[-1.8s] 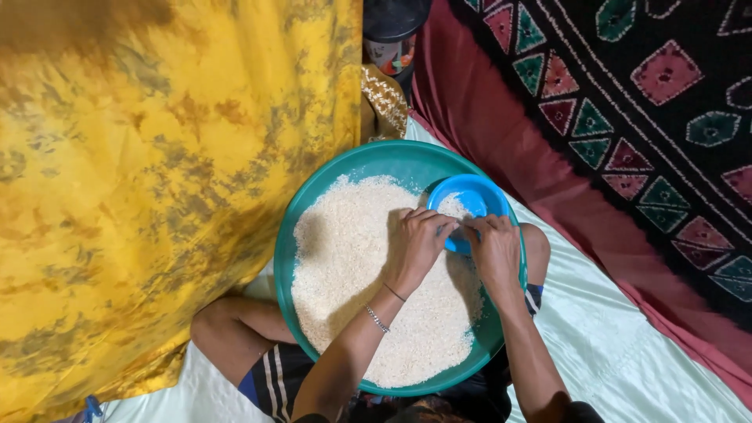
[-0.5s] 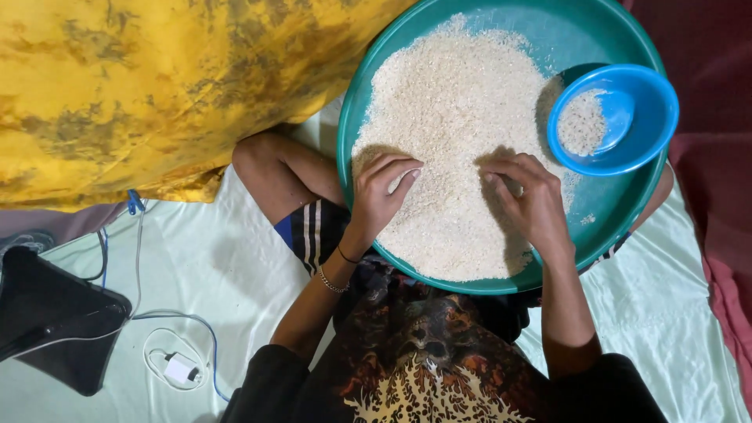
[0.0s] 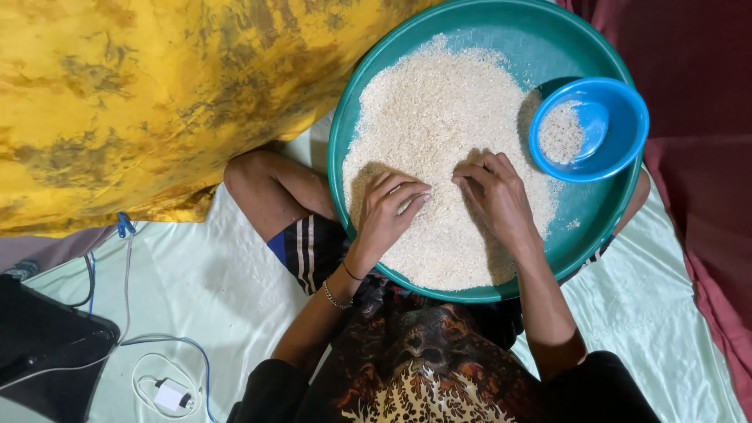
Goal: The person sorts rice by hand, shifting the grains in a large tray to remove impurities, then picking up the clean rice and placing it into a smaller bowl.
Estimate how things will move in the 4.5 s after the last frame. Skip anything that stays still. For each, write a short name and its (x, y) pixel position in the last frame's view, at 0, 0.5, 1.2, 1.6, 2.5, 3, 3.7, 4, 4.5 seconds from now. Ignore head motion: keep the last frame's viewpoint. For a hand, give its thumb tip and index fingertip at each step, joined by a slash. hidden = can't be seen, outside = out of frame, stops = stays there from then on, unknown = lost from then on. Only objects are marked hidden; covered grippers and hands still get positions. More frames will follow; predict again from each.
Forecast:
pile of white rice: (444, 162) (434, 163) (479, 169) (479, 169) (462, 156) (472, 159) (472, 159) (469, 157) (476, 157)
left hand: (427, 194)/(429, 190) (439, 202)/(442, 201) (598, 141)/(604, 136) (595, 136)/(601, 126) (463, 195)/(463, 195) (518, 159)/(520, 157) (535, 140)/(539, 128) (487, 152)/(485, 141) (509, 175)/(509, 172)
right hand: (456, 179)/(457, 176) (479, 175)/(485, 173) (624, 149)/(625, 149) (612, 156)/(612, 151) (497, 185)/(499, 183) (548, 174)/(552, 172) (567, 176)/(568, 172) (527, 183)/(524, 179) (541, 182)/(543, 180)

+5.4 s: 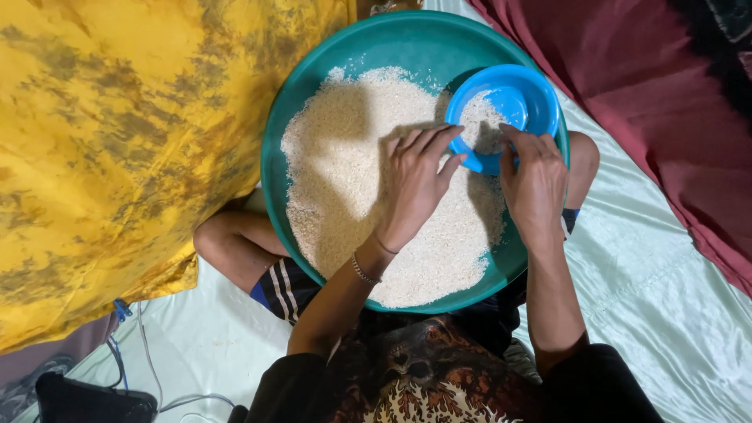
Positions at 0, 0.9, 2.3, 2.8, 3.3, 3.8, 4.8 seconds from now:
pile of white rice: (385, 188) (357, 200) (352, 206) (356, 195) (350, 200) stops
left hand: (461, 154)/(461, 127) (302, 203)/(299, 199) (299, 156)/(275, 131) (360, 225)/(356, 193) (302, 166)/(286, 147) (277, 154)/(252, 136) (296, 157)/(280, 140)
right hand: (505, 142)/(502, 132) (336, 169)/(345, 162) (320, 123)/(300, 115) (358, 206)/(350, 184) (328, 124)/(326, 118) (296, 98)/(293, 94) (356, 133)/(363, 133)

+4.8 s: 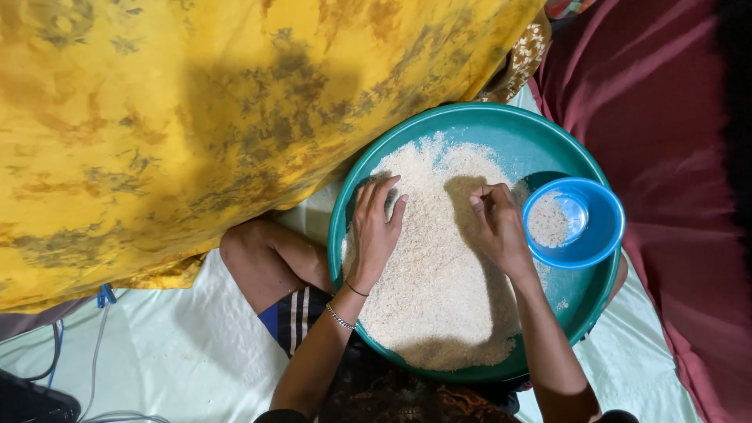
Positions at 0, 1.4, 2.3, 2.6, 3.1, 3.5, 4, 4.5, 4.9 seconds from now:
left hand: (406, 198)/(400, 178) (414, 163)/(415, 155) (404, 169)/(407, 167) (399, 182)/(399, 175) (398, 182)/(397, 173) (417, 161)/(417, 151) (424, 152)/(426, 148) (473, 195)/(474, 191) (582, 229)/(587, 227)
right hand: (473, 198)/(473, 200) (460, 155)/(456, 154) (420, 158)/(422, 156) (421, 160)/(417, 156) (441, 152)/(435, 152) (473, 168)/(475, 168) (479, 180)/(479, 181) (534, 212)/(532, 214) (624, 243)/(621, 239)

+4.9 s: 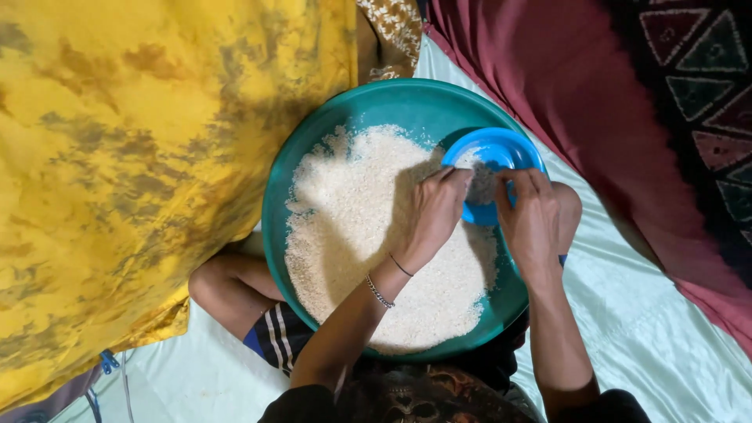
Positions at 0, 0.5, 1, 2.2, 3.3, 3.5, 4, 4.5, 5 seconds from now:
pile of white rice: (388, 241) (388, 241) (376, 247) (370, 247) (380, 246) (371, 248) (363, 256) (377, 255) (380, 254)
left hand: (467, 180)/(474, 176) (444, 179)/(449, 172) (311, 190)/(310, 186) (361, 198)/(359, 192) (328, 193)/(332, 162) (335, 195)/(336, 166) (333, 228)/(351, 215) (384, 275)/(389, 254) (373, 275)/(370, 246)
right hand: (504, 182)/(500, 179) (498, 181)/(492, 177) (366, 159)/(363, 157) (430, 188)/(434, 186) (380, 179)/(368, 150) (371, 181)/(349, 165) (396, 213)/(383, 210) (416, 272)/(396, 247) (431, 260)/(419, 249)

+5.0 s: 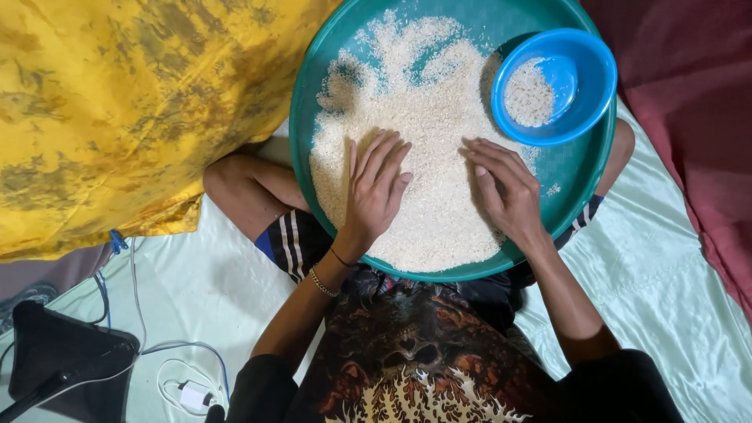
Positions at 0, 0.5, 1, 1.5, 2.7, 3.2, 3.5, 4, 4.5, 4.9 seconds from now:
pile of white rice: (421, 155) (418, 160) (406, 168) (395, 163) (399, 162) (398, 165) (402, 164) (404, 162) (399, 167) (414, 167)
left hand: (412, 174)/(411, 145) (414, 188)/(414, 160) (346, 194)/(346, 183) (293, 196)/(298, 187) (298, 193)/(301, 181) (281, 193)/(284, 182) (278, 196)/(281, 186) (277, 199)/(279, 188) (315, 178)/(311, 174) (315, 165)/(316, 169)
right hand: (478, 166)/(466, 153) (447, 183)/(441, 168) (422, 169)/(421, 165) (374, 156)/(372, 154) (380, 147)/(378, 144) (338, 169)/(336, 167) (329, 169)/(329, 168) (336, 160)/(338, 159) (381, 149)/(380, 146) (390, 151)/(391, 154)

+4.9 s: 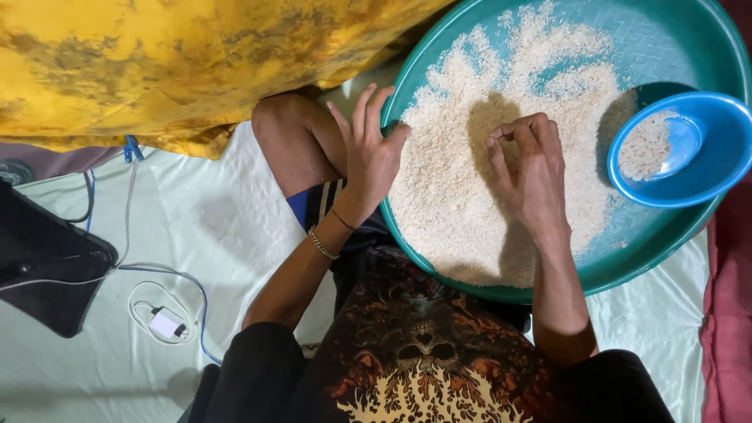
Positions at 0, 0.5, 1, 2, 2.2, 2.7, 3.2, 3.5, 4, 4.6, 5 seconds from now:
pile of white rice: (499, 162) (514, 166) (514, 166) (535, 168) (534, 167) (539, 167) (565, 167) (563, 165) (548, 159) (516, 168) (519, 155)
left hand: (407, 124)/(406, 129) (463, 147)/(462, 144) (724, 163)/(728, 161) (617, 193)/(628, 179) (604, 200)/(613, 189) (565, 242)/(570, 236) (594, 195)/(596, 191) (588, 190)/(601, 168) (538, 224)/(544, 180) (476, 175)/(482, 128) (472, 168)/(483, 135)
right hand: (497, 138)/(495, 141) (550, 157)/(553, 157) outside (619, 255)/(621, 252) (607, 247)/(612, 251) (636, 229)/(640, 224) (632, 212)/(637, 214) (598, 224)/(603, 224) (567, 241)/(594, 207) (544, 161)/(555, 123) (523, 179)/(534, 130)

